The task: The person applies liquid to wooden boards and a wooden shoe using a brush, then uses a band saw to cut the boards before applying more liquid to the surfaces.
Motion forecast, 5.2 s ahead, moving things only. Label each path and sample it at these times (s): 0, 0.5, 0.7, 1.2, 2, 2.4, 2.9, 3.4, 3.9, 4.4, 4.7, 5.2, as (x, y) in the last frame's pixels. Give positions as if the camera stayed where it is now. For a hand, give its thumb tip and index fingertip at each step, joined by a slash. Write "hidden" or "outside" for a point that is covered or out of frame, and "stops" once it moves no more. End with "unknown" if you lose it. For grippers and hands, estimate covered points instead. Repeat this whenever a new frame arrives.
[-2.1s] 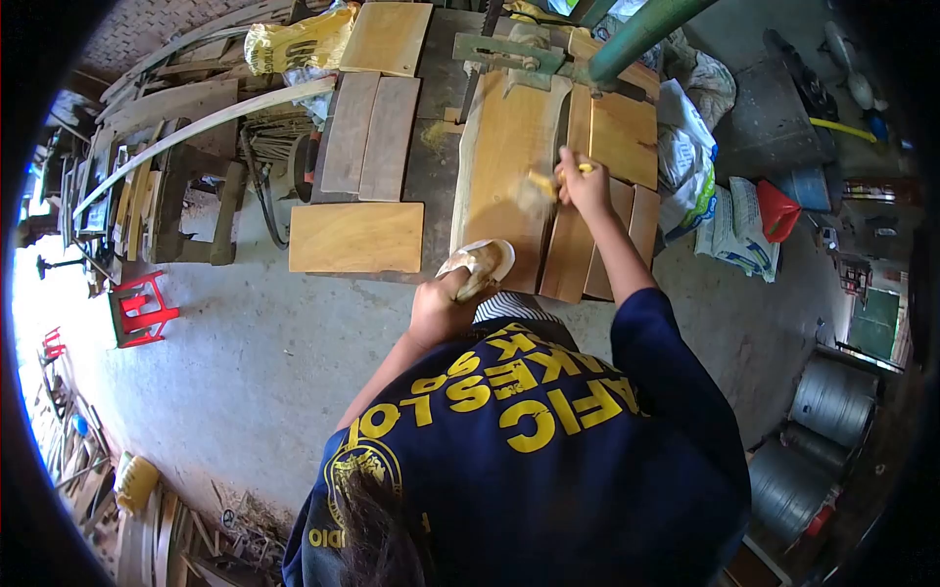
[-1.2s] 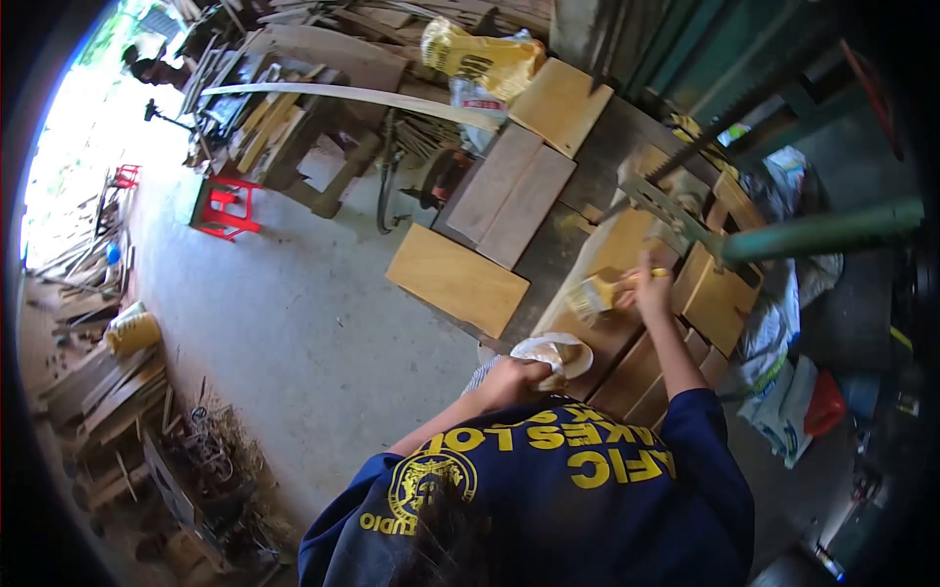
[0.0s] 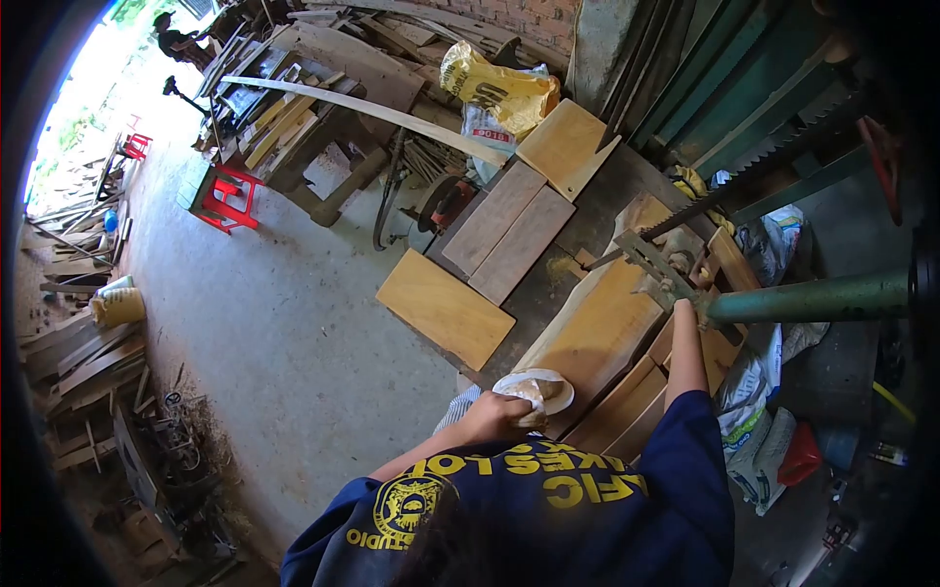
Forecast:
yellow-handled paintbrush: hidden hidden hidden hidden (645, 212) (633, 206) (605, 221) (591, 237) (582, 269) (653, 233) (692, 212) (696, 233)
white plastic container with handle: (535, 395) (535, 395) (535, 395) (539, 392) (549, 387) (548, 387) (546, 385) (548, 386) (548, 387) (549, 386) (552, 385) (558, 384)
right hand: (701, 245)/(693, 255) (698, 255)/(698, 259) (684, 238)/(680, 240) (669, 192)/(661, 206) (674, 184)/(663, 200) (642, 188)/(639, 195) (618, 179)/(612, 205) (596, 191)/(597, 218) (583, 209)/(587, 235) (686, 209)/(675, 225) (694, 197)/(690, 204) (729, 217)/(712, 229)

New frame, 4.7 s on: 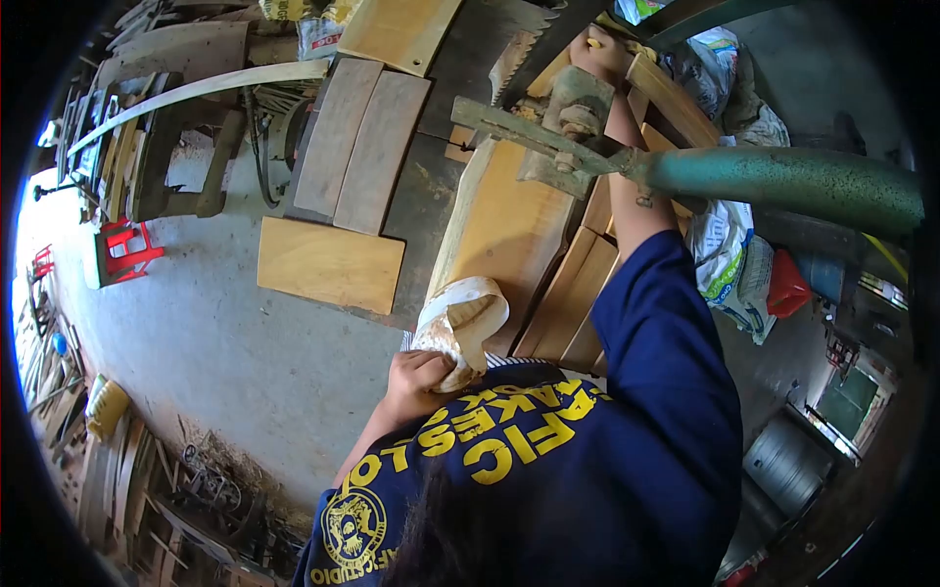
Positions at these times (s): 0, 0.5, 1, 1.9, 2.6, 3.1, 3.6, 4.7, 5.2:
yellow-handled paintbrush: (592, 43) (606, 67) (635, 93) (601, 216) (467, 310) (407, 307) (390, 197) (378, 280) (350, 354)
white plastic container with handle: (461, 324) (469, 320) (475, 325) (466, 355) (365, 415) (334, 427) (308, 431) (261, 350) (216, 325)
left hand: (468, 381)/(448, 374) (473, 379)/(451, 373) (475, 375)/(450, 374) (471, 393)/(458, 384) (369, 433)/(355, 431) (352, 439)/(339, 435) (321, 439)/(311, 436) (323, 336)/(325, 322) (267, 297)/(254, 264)
right hand: (589, 23)/(587, 33) (649, 41)/(628, 59) (658, 71)/(646, 85) (616, 218)/(606, 228) (457, 300)/(467, 307) (398, 264)/(413, 281) (370, 185)/(403, 182) (411, 272)/(407, 283) (357, 334)/(362, 334)

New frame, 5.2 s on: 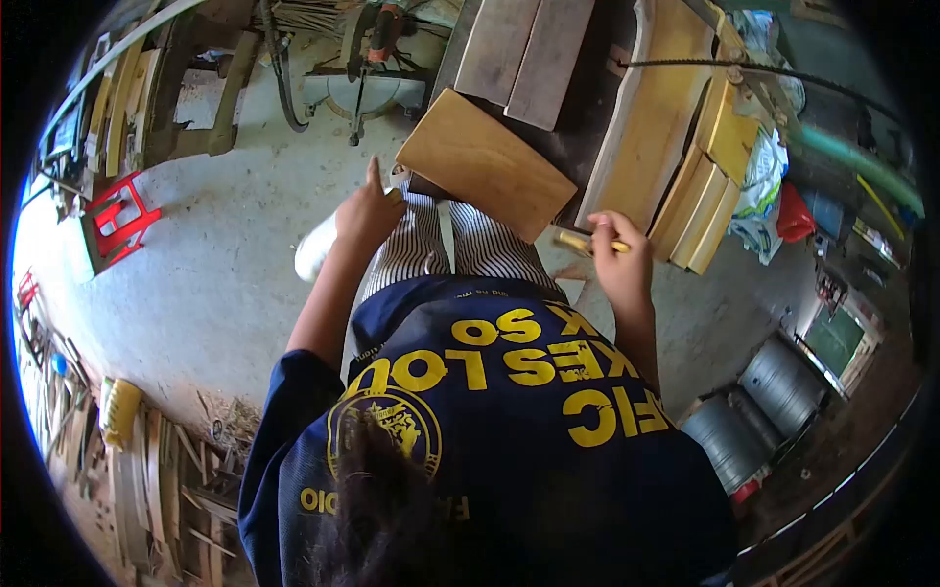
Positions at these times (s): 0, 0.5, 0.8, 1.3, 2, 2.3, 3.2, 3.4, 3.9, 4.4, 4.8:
yellow-handled paintbrush: (583, 244) (554, 281) (542, 297) (558, 255) (750, 235) (766, 230) (657, 276) (661, 285) (747, 225) (736, 182) (714, 161)
white plastic container with handle: (319, 249) (324, 226) (337, 221) (385, 225) (343, 46) (362, 34) (364, 223) (366, 220) (403, 215) (360, 229) (381, 245)
rectangular golden wooden board with a stained side: (486, 163) (486, 163) (507, 163) (498, 174) (525, 215) (522, 214) (574, 129) (581, 138) (642, 123) (628, 222) (629, 243)
left hand: (404, 200)/(374, 163) (409, 224)/(408, 178) (417, 226)/(407, 176) (415, 195)/(405, 179) (336, 134)/(296, 93) (314, 134)/(271, 107) (376, 143)/(364, 154) (389, 157)/(373, 155) (432, 200)/(428, 170) (387, 187)/(379, 176) (399, 203)/(395, 197)
right hand: (601, 220)/(595, 222) (532, 250)/(546, 225) (551, 247)/(571, 228) (564, 225)/(566, 226) (724, 255)/(743, 269) (726, 257)/(747, 275) (705, 238)/(694, 237) (708, 249)/(697, 247) (833, 197)/(804, 186) (690, 63)/(710, 115) (654, 77)/(695, 116)

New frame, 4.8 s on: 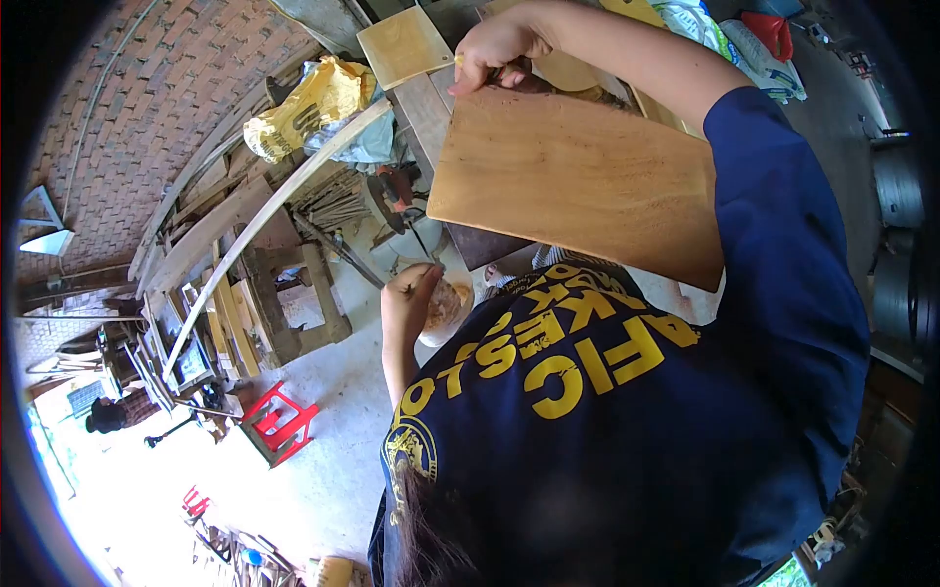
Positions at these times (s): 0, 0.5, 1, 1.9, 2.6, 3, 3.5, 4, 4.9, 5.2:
yellow-handled paintbrush: (532, 84) (515, 70) (532, 124) hidden (541, 218) (507, 209) (465, 221) (425, 206) (429, 213) (418, 236)
white plastic container with handle: (445, 305) (446, 306) (448, 323) (447, 334) (429, 320) (427, 342) (431, 343) (424, 355) (455, 315) (453, 321)
rectangular golden wooden board with a stained side: (580, 179) (577, 165) (550, 214) (508, 211) (519, 201) stops
left hand: (436, 272)/(436, 272) (452, 273)/(447, 271) (455, 293)/(450, 296) (452, 307)/(449, 308) (483, 266)/(466, 246) (480, 283)/(465, 244) (482, 277)/(467, 247) (468, 300)/(454, 286) (505, 274)/(486, 260) (509, 289)/(492, 255)
right hand: (452, 96)/(487, 83) (436, 85)/(475, 75) (474, 211)/(481, 195) (447, 182)/(444, 179) (541, 215)/(549, 224) (504, 207)/(512, 214) (461, 186)/(470, 209) (408, 192)/(424, 197) (425, 186)/(438, 201) (398, 206)/(419, 223)

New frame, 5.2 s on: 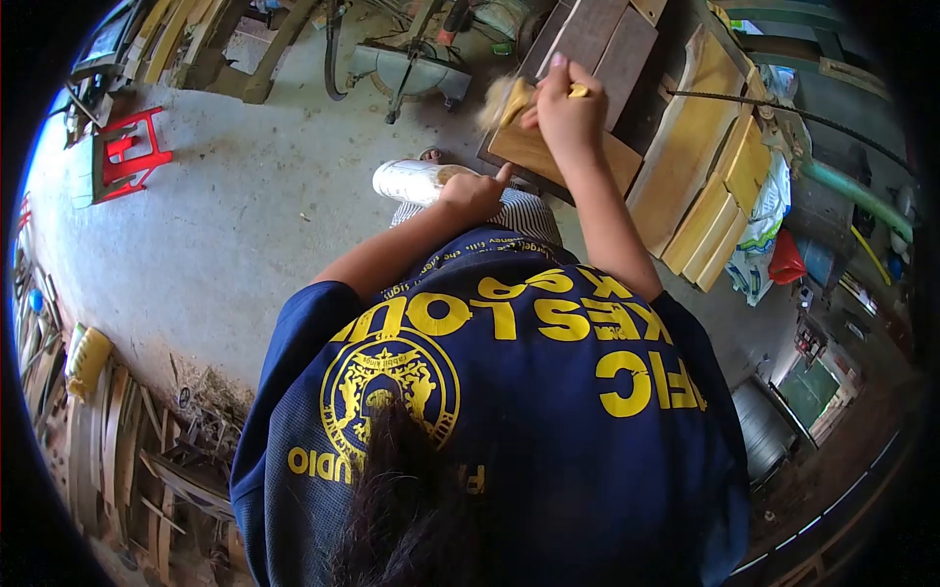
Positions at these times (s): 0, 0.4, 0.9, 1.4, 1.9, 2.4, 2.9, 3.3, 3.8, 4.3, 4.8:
yellow-handled paintbrush: (526, 97) (522, 81) (633, 221) (603, 183) (598, 186) (689, 132) (698, 110) (660, 98) (629, 114) (624, 79) (632, 65)
white plastic container with handle: (411, 182) (414, 187) (375, 193) (453, 134) (541, 160) (387, 154) (396, 160) (406, 164) (404, 175) (406, 166) (490, 59)
left hand: (493, 205)/(507, 164) (495, 205)/(511, 164) (449, 186)/(450, 148) (474, 192)/(453, 148) (536, 229)/(538, 179) (477, 177)/(488, 110) (479, 183)/(489, 124) (492, 184)/(495, 128) (481, 171)/(488, 131) (480, 168)/(487, 134) (507, 87)/(474, 35)
right hand: (552, 57)/(539, 88) (525, 59)/(526, 81) (647, 207)/(637, 215) (649, 229)/(644, 224) (614, 192)/(587, 204) (698, 135)/(687, 139) (715, 116)/(697, 123) (671, 70)/(667, 100) (633, 77)/(635, 107) (618, 50)/(630, 72) (652, 42)/(643, 65)

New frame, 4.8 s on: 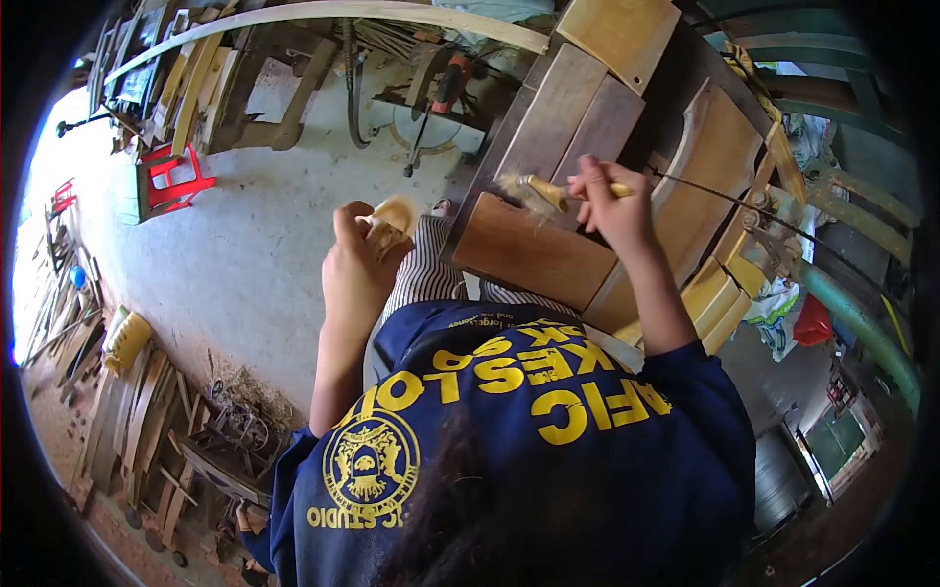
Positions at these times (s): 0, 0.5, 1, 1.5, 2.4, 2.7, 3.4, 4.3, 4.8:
yellow-handled paintbrush: (555, 194) (316, 234) (279, 234) (666, 59) outside outside (725, 44) (697, 117) (688, 120)
white plastic container with handle: (389, 226) (316, 227) (286, 231) (303, 179) (290, 184) (291, 183) hidden hidden hidden
left hand: (410, 247)/(370, 207) (332, 284)/(280, 256) (284, 276)/(249, 229) (370, 198)/(380, 143) (365, 184)/(364, 150) (363, 187)/(363, 155) (345, 188)/(347, 157) (353, 188)/(355, 159) (357, 180)/(358, 157)
right hand: (581, 161)/(575, 186) (320, 228)/(332, 229) (265, 226)/(289, 226) (693, 46)/(670, 61) outside outside (750, 27)/(735, 41) (732, 59)/(724, 84) (732, 100)/(724, 107)

